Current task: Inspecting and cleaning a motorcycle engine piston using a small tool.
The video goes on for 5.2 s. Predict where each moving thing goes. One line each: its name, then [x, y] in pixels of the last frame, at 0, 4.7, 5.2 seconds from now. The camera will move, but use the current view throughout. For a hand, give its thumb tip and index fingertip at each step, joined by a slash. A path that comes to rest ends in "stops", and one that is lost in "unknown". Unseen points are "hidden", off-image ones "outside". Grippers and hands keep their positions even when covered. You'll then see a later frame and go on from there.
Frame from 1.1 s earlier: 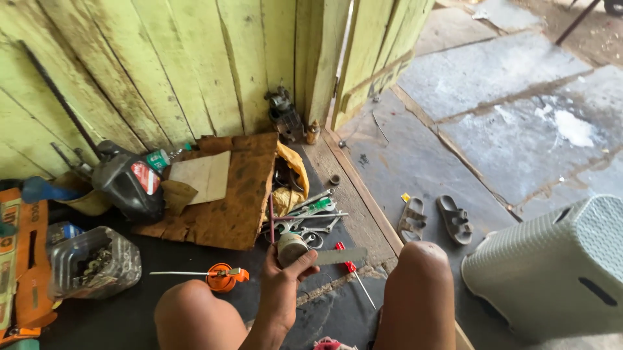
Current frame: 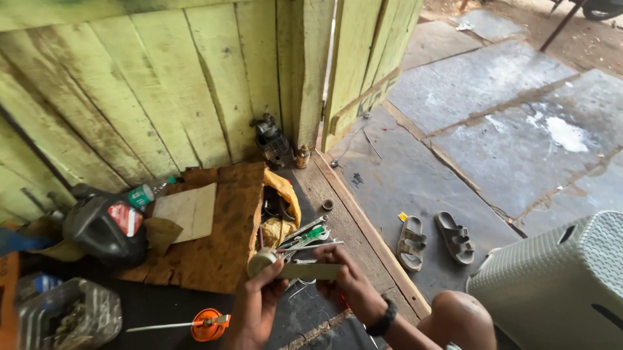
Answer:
metal engine piston: [263, 264] [306, 265] [310, 269]
left hand: [276, 263]/[273, 255] [293, 247]/[308, 254] [297, 249]/[311, 260]

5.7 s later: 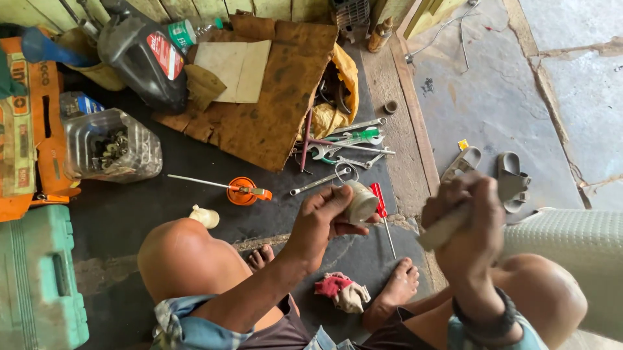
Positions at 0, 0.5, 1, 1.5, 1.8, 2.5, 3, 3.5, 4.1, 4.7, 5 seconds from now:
metal engine piston: [359, 202] [370, 225] [364, 239] [356, 228] [353, 231] [350, 230] [351, 227] [355, 227] [356, 225] [362, 224] [357, 221]
flat hacksaw blade piece: [467, 212] [456, 221] [447, 258] [426, 255] [423, 243] [419, 250] [419, 250] [419, 251] [422, 249] [424, 247] [428, 235]
left hand: [345, 186]/[364, 199] [369, 227]/[380, 200] [349, 214]/[378, 213] [349, 200]/[368, 202] [342, 201]/[363, 205] [341, 201]/[361, 200] [341, 194]/[361, 203] [347, 194]/[364, 204] [349, 194]/[363, 203] [353, 193]/[377, 215] [340, 185]/[375, 211]
right hand: [497, 184]/[456, 203] [422, 229]/[424, 209] [409, 265]/[410, 261] [408, 273]/[392, 256] [408, 254]/[392, 248] [388, 269]/[389, 255] [385, 265]/[388, 251] [385, 267]/[386, 252] [384, 261]/[389, 249] [394, 256]/[390, 242] [398, 238]/[393, 225]

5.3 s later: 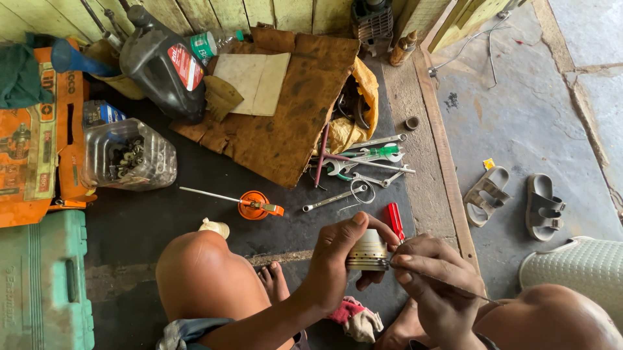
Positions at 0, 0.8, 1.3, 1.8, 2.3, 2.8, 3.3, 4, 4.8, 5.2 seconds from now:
metal engine piston: [367, 251] [367, 262] [370, 263] [372, 261] [371, 261] [372, 262] [371, 259] [366, 258] [364, 257] [370, 261]
flat hacksaw blade piece: [441, 282] [447, 308] [445, 310] [440, 302] [441, 303] [440, 302] [440, 300] [428, 294] [434, 297] [426, 300]
left hand: [356, 214]/[389, 247] [355, 219]/[388, 260] [359, 221]/[392, 253] [365, 224]/[392, 255] [365, 226]/[391, 256] [367, 226]/[391, 256] [366, 223]/[392, 254] [363, 222]/[386, 253] [358, 219]/[383, 249] [366, 227]/[386, 253]
right hand: [397, 276]/[401, 260] [393, 295]/[411, 284] [395, 295]/[415, 288] [390, 291]/[409, 283] [391, 289]/[409, 283] [388, 291]/[407, 282] [389, 287]/[407, 280] [381, 283]/[399, 279] [386, 283]/[403, 280] [376, 290]/[395, 277]

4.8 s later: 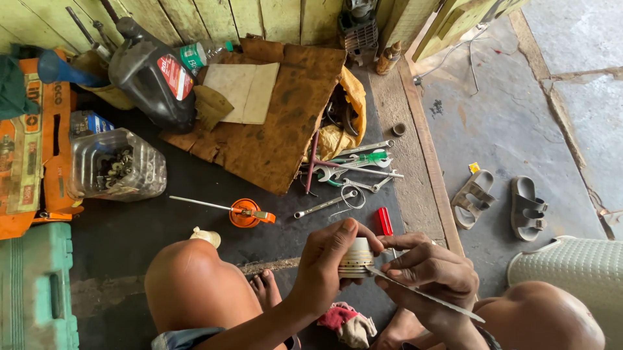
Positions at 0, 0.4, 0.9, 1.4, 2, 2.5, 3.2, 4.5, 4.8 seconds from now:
flat hacksaw blade piece: [424, 295] [417, 298] [430, 300] [428, 299] [436, 289] [465, 227] [431, 263] [424, 264] [423, 271]
left hand: [349, 220]/[374, 250] [357, 229]/[377, 253] [356, 232]/[377, 255] [352, 227]/[374, 252] [360, 234]/[374, 242] [359, 241]/[366, 223] [346, 227]/[367, 219] [352, 228]/[367, 224] [350, 224]/[365, 224]
right hand: [378, 283]/[394, 279] [368, 290]/[386, 276] [383, 295]/[398, 286] [382, 292]/[396, 283] [397, 299]/[404, 287] [477, 203]/[457, 211] [431, 272]/[412, 267] [423, 274]/[405, 270] [417, 282]/[403, 276]

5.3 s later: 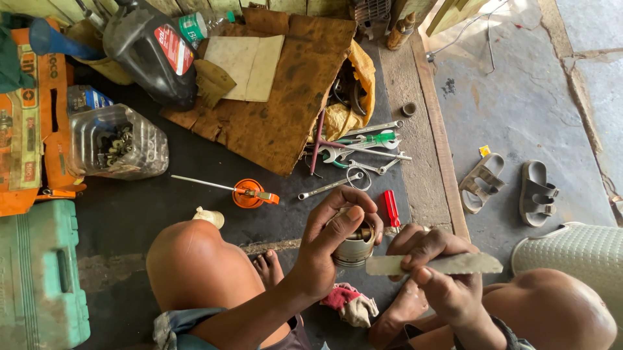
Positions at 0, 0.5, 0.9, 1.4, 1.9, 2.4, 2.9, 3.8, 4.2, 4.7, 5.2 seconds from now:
flat hacksaw blade piece: [434, 264] [431, 266] [451, 246] [438, 249] [437, 249] [434, 245] [456, 224] [434, 237] [449, 230] [395, 298] [393, 296]
left hand: [355, 210]/[369, 211] [353, 207]/[368, 211] [342, 197]/[369, 207] [341, 196]/[368, 208] [337, 196]/[370, 212] [331, 198]/[357, 196] [322, 191]/[365, 204] [338, 190]/[375, 212] [326, 183]/[369, 210] [324, 184]/[364, 208] [335, 189]/[369, 211]
right hand: [421, 275]/[410, 267] [417, 276]/[406, 268] [447, 250]/[433, 256] [433, 255]/[416, 252] [429, 253]/[414, 252] [451, 240]/[430, 248] [434, 230]/[438, 221] [416, 239]/[414, 235] [412, 242]/[428, 226] [370, 258]/[376, 253] [371, 257]/[377, 254]

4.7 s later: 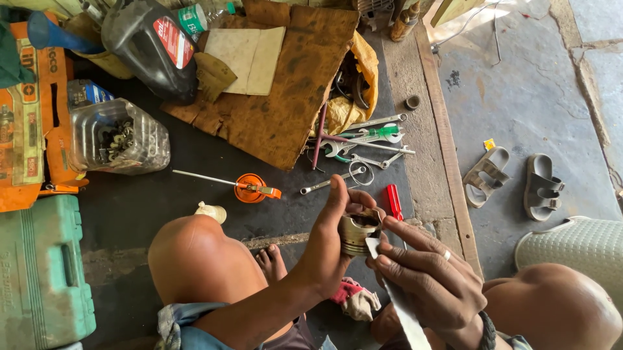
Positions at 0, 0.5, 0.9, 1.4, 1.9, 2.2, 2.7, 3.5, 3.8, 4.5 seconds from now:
metal engine piston: [360, 233] [362, 235] [363, 237] [362, 239] [362, 244] [364, 244] [365, 245] [364, 248] [363, 242] [363, 243]
flat hacksaw blade piece: [398, 297] [396, 294] [398, 296] [394, 296] [393, 300] [400, 303] [405, 302] [398, 299] [404, 303] [411, 302]
left hand: [326, 181]/[367, 205] [337, 186]/[372, 208] [341, 189]/[373, 214] [341, 189]/[369, 217] [342, 196]/[366, 227] [345, 195]/[368, 225] [353, 201]/[371, 226] stops
right hand: [372, 256]/[379, 251] [374, 255]/[380, 253] [376, 254]/[380, 251] [377, 257]/[379, 254] [371, 271]/[379, 260] [375, 276]/[385, 264] [380, 264]/[391, 259] [376, 262]/[386, 266] [379, 274]/[390, 267] [381, 266]/[390, 261]

